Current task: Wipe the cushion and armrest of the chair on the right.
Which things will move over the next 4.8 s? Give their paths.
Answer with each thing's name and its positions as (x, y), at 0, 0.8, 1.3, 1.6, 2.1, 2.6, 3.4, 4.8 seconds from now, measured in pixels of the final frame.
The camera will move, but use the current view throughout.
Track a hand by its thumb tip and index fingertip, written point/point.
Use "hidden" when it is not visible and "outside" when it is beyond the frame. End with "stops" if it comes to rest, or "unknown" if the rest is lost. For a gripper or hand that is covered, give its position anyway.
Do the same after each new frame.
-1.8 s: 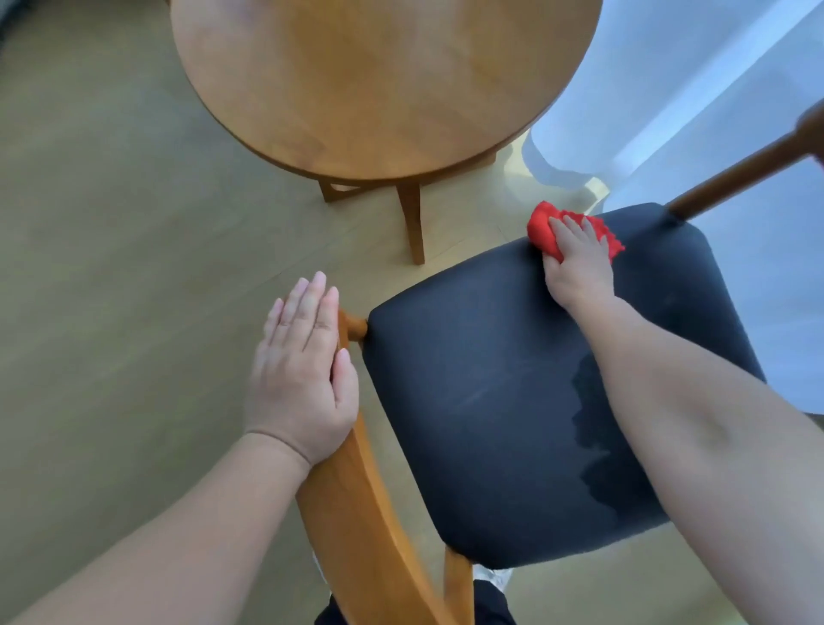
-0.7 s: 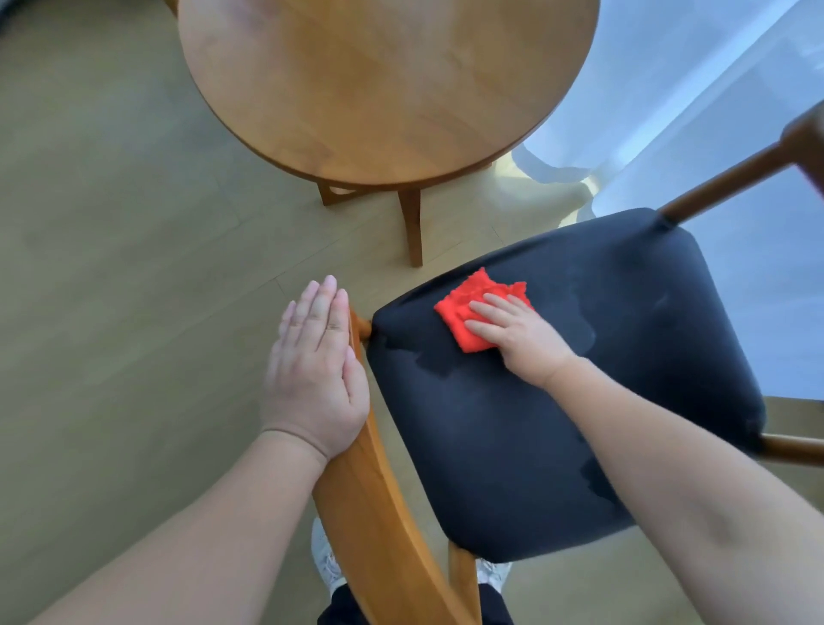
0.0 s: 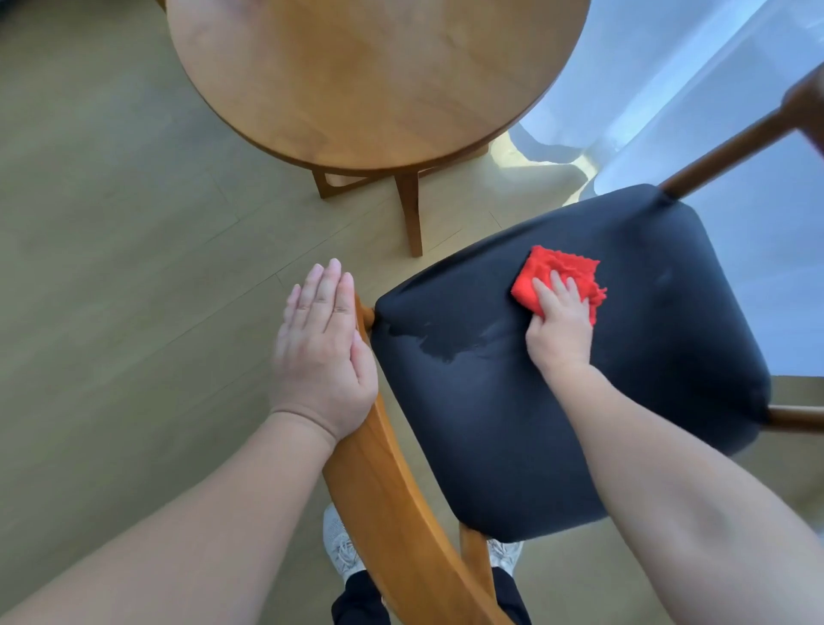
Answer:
red cleaning cloth: (559, 283) (440, 367) (595, 337) (583, 350) (454, 402) (452, 427) (605, 390) (581, 471)
left hand: (353, 326)/(345, 272) (368, 334)/(367, 283) (363, 338)/(345, 282) (377, 434)/(349, 376) (373, 433)/(348, 375) (375, 435)/(350, 376) (392, 441)/(379, 379) (469, 339)/(489, 345)
right hand: (541, 319)/(533, 285) (458, 398)/(422, 388) (604, 387)/(573, 340) (578, 405)/(559, 348) (457, 438)/(425, 404) (462, 459)/(428, 448) (600, 442)/(577, 381) (525, 491)/(574, 452)

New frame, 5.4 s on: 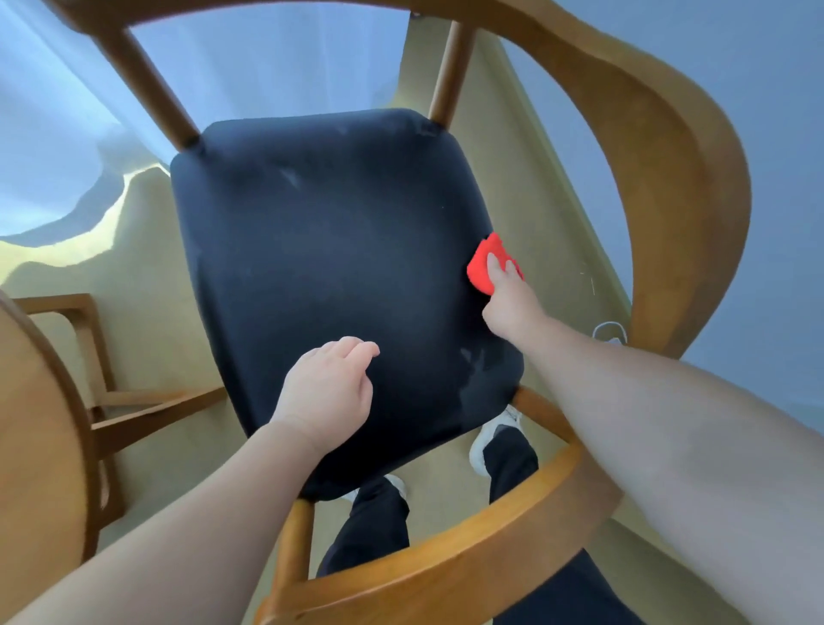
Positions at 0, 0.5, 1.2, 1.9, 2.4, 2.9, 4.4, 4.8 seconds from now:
red cleaning cloth: (492, 265) (493, 360) (384, 426) hidden hidden hidden outside outside
left hand: (353, 377)/(368, 356) (337, 381)/(356, 358) (260, 429)/(285, 385) unknown
right hand: (505, 305)/(498, 249) (473, 387)/(493, 336) (384, 417)/(349, 390) unknown

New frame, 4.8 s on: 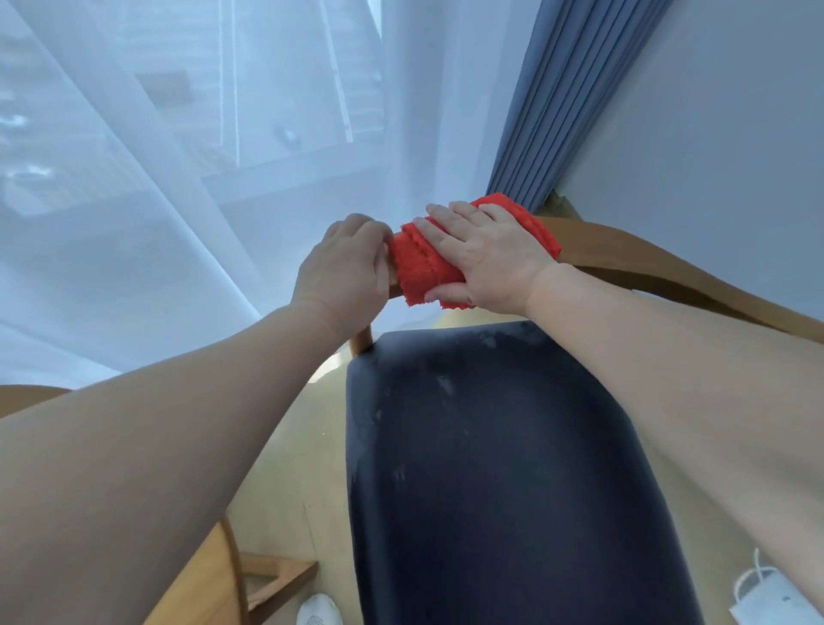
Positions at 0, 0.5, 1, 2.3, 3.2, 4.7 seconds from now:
red cleaning cloth: (470, 250) (529, 247) (582, 252) (822, 347) outside outside
left hand: (377, 246)/(387, 238) (412, 224)/(416, 220) (464, 264)/(459, 231) (453, 268)/(463, 232) (591, 521)/(624, 510) outside
right hand: (424, 290)/(420, 218) (484, 279)/(487, 204) (532, 276)/(545, 202) (741, 340)/(799, 308) outside outside

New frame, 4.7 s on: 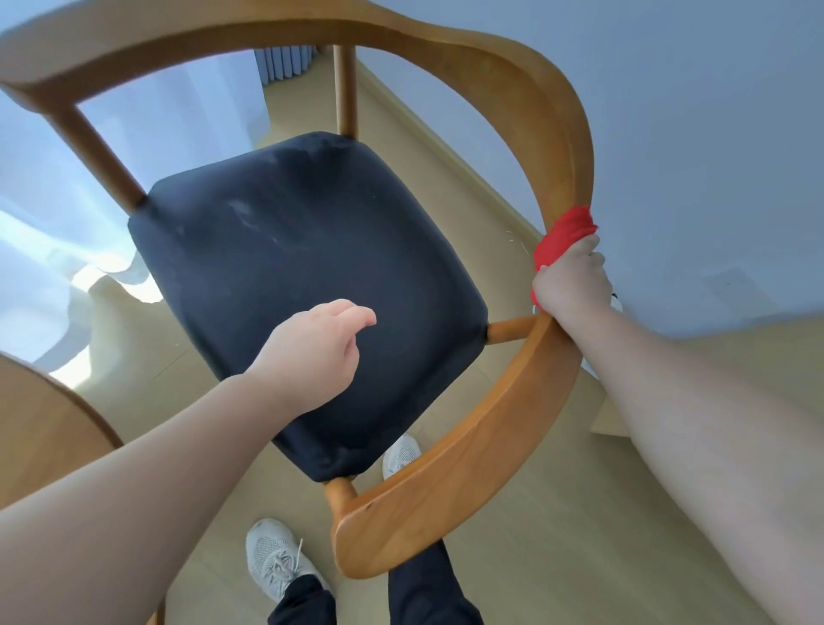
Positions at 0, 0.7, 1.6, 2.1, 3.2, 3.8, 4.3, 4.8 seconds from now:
red cleaning cloth: (564, 247) (544, 321) (450, 463) (425, 463) (483, 87) (555, 214) (498, 93) (502, 93)
left hand: (346, 330)/(372, 316) (338, 359)/(366, 343) (288, 401)/(318, 381) (258, 343)/(284, 322) (353, 273)/(370, 256) (339, 267)/(358, 247) (336, 273)/(352, 255) (343, 271)/(360, 255)
right hand: (542, 272)/(601, 234) (523, 332)/(587, 298) (401, 474)/(417, 462) (390, 495)/(403, 453) (466, 138)/(442, 99) (522, 260)/(532, 239) (482, 147)/(457, 112) (485, 150)/(462, 113)

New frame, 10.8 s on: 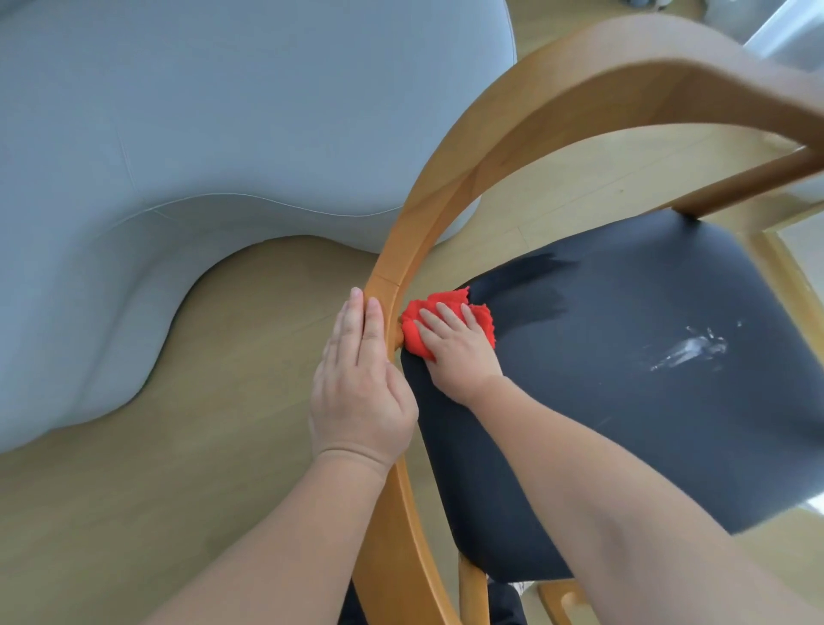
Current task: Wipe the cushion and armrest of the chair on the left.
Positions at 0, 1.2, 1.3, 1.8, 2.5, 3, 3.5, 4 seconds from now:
red cleaning cloth: (445, 323) (450, 367) (448, 402) (540, 349) (587, 351) (472, 465) (544, 439) (628, 414)
left hand: (381, 356)/(371, 305) (383, 355)/(372, 301) (382, 356)/(371, 302) (383, 360)/(371, 300) (377, 442)/(365, 377) (411, 477)/(428, 460) (409, 474)/(416, 478) (416, 478)/(420, 480)
right hand: (419, 350)/(411, 321) (430, 403)/(414, 365) (429, 442)/(404, 410) (564, 384)/(527, 358) (583, 389)/(568, 331) (460, 498)/(431, 464) (570, 475)/(525, 454) (620, 457)/(606, 398)

